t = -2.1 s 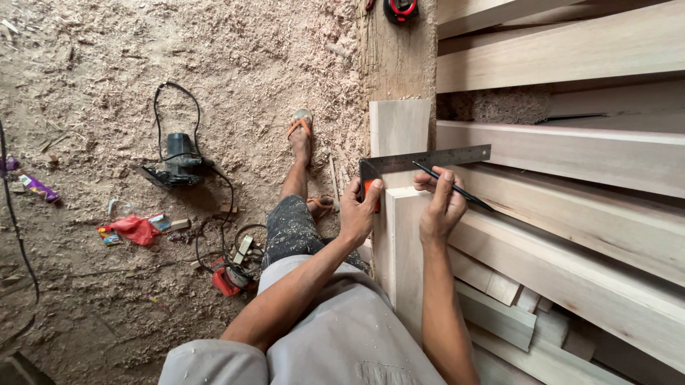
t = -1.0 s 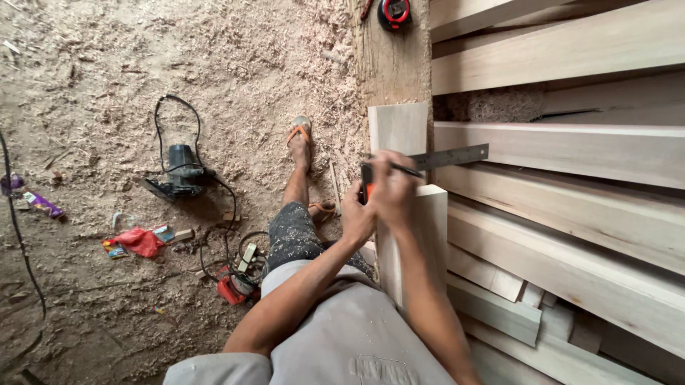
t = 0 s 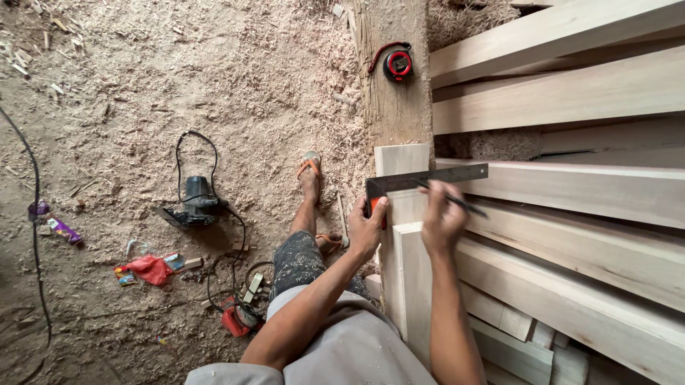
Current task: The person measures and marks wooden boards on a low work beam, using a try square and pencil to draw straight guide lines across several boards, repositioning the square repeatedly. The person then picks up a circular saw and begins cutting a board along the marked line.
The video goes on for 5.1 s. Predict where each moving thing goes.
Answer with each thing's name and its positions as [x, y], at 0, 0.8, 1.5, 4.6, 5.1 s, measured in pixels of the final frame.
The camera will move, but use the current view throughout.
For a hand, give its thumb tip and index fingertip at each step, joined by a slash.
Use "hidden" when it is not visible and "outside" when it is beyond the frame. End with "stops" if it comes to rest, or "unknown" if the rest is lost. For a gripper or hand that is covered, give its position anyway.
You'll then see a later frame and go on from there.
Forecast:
steel try square with orange handle: [415, 180] [424, 177] [310, 194] [200, 341] [222, 331]
black pencil: [452, 199] [391, 182] hidden hidden [417, 365]
pale wooden board: [418, 303] [418, 303] [418, 303] [418, 303] [428, 323]
left hand: [388, 190]/[388, 190] [388, 188]/[374, 188] [293, 229]/[298, 213] [241, 329]/[253, 330] [279, 330]/[289, 335]
right hand: [437, 177]/[430, 175] [374, 165]/[373, 168] [488, 262]/[473, 266] unknown

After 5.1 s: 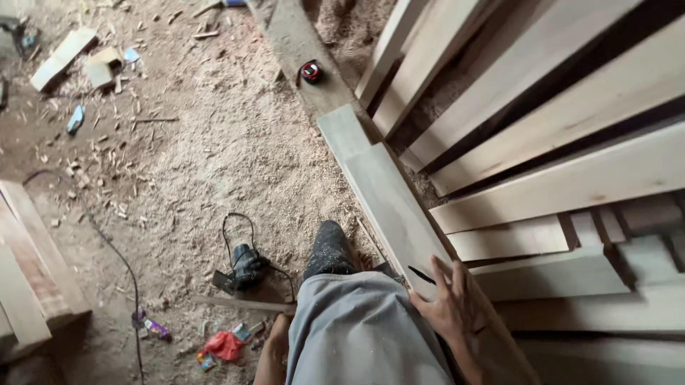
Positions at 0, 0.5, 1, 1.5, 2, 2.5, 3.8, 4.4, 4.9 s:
steel try square with orange handle: [253, 306] [249, 239] [316, 180] [366, 177] [347, 175] [342, 177] [341, 173] [343, 164] [339, 160]
black pencil: [424, 277] [400, 243] [372, 229] [421, 183] [400, 194] [401, 196] [400, 126] [416, 140] [406, 147]
pale wooden board: [405, 225] [386, 202] [373, 182] stops
left hand: [303, 301]/[314, 305] [304, 235]/[314, 239] [346, 201]/[358, 206] [401, 200]/[398, 201] [396, 187]/[402, 170] [399, 186]/[403, 171] [397, 184]/[405, 161] [398, 172]/[413, 152] [400, 165]/[403, 152]
right hand: [412, 290]/[434, 256] [393, 252]/[413, 227] [370, 227]/[374, 208] [412, 188]/[411, 183] [394, 201]/[398, 189] [396, 206]/[398, 190] [387, 125]/[384, 131] [413, 122]/[410, 137] [405, 116]/[401, 135]

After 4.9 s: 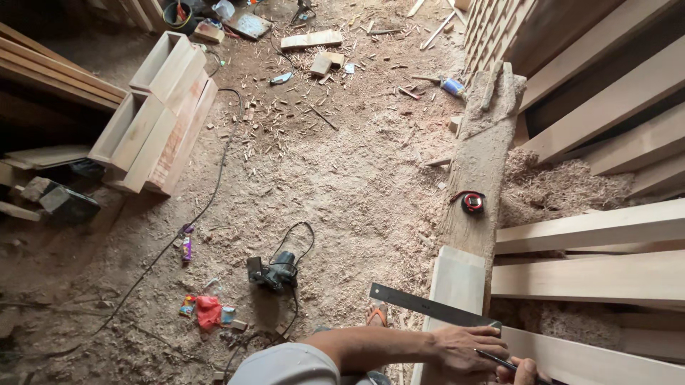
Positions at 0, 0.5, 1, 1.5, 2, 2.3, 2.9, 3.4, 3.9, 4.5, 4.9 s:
steel try square with orange handle: [439, 311] [441, 313] [440, 313] [429, 316] [430, 324] [421, 322] [435, 326] [427, 336] [434, 328] [435, 326] [444, 324]
black pencil: [512, 366] [516, 366] [525, 359] [494, 324] [477, 318] [491, 349] outside outside outside outside [464, 365]
left hand: [494, 383]/[506, 371] [499, 382]/[503, 376] [501, 384]/[509, 376] [492, 374]/[508, 372] outside/[520, 381] outside/[514, 377] outside/[509, 375] outside outside/[504, 375] stops
right hand: [538, 343]/[515, 346] [518, 348]/[506, 355] [514, 346]/[513, 345] [498, 325]/[493, 324] [479, 308]/[476, 313] [440, 310]/[440, 311] outside outside outside outside outside

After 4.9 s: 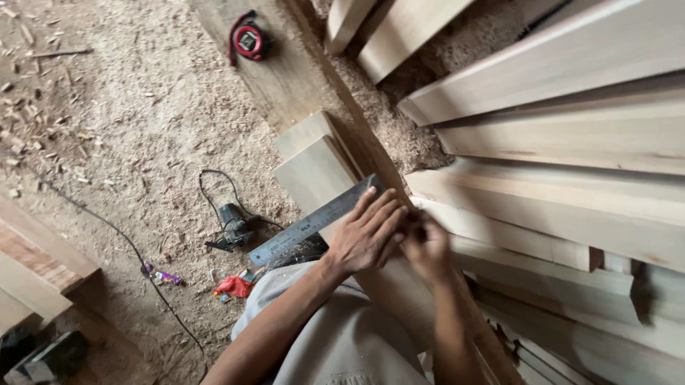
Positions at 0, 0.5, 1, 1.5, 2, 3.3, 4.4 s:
steel try square with orange handle: [320, 218] [299, 231] [328, 212] [317, 219] [303, 204] [298, 197] [305, 188]
black pencil: [368, 224] [312, 211] [281, 247] [420, 217] [391, 213] [459, 171] [419, 183]
left hand: [403, 234]/[404, 203] [403, 230]/[404, 203] [398, 234]/[402, 208] [395, 236]/[397, 202] [380, 218]/[383, 184] [383, 208]/[387, 182] [398, 201]/[393, 178]
right hand: [409, 219]/[407, 209] [307, 207]/[310, 204] [274, 249]/[278, 241] [406, 227]/[404, 207] [383, 219]/[384, 196] [457, 166]/[443, 165] [401, 177]/[397, 191]

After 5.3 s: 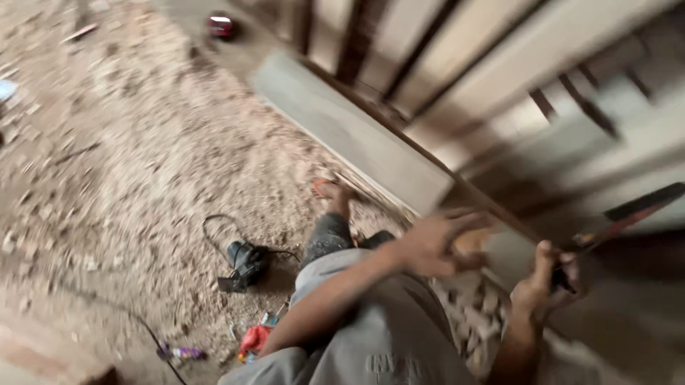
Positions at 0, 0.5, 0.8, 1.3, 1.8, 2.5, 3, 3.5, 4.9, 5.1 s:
steel try square with orange handle: [615, 227] outside outside [635, 340] [443, 185] [239, 86] outside outside outside outside
black pencil: hidden hidden hidden hidden hidden [259, 123] [132, 9] hidden hidden hidden
left hand: [482, 264]/[493, 224] [445, 300]/[432, 293] [449, 326]/[443, 321] [390, 287]/[388, 281] [355, 260]/[352, 257] [111, 213]/[138, 219] unknown
right hand: [555, 246]/[550, 262] [589, 378]/[585, 384] [577, 369]/outside [557, 329]/[552, 349] [416, 239]/[422, 255] [242, 133]/[251, 138] [114, 24]/[127, 21] outside outside outside

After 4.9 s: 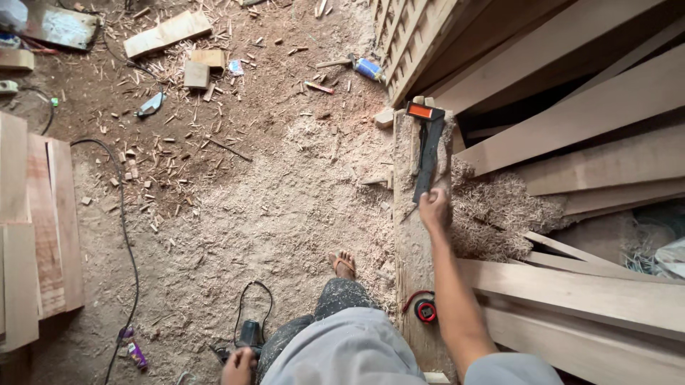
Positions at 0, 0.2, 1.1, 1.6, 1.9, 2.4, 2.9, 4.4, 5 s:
red and black tape measure: [426, 310] [426, 310] [425, 291] [427, 216] [414, 222] hidden hidden hidden hidden
dark teal circular saw: [244, 341] [244, 341] [244, 341] [244, 341] [244, 341] [244, 341] [244, 341] hidden outside
left hand: [251, 326]/[252, 324] [257, 337]/[259, 337] [269, 330]/[270, 329] [255, 360]/[257, 358] outside outside outside outside outside
right hand: [422, 188]/[428, 186] [411, 193]/[428, 188] [413, 291]/[434, 265] [420, 217]/[429, 211] [378, 243]/[386, 229] [225, 359]/[224, 347] outside outside outside

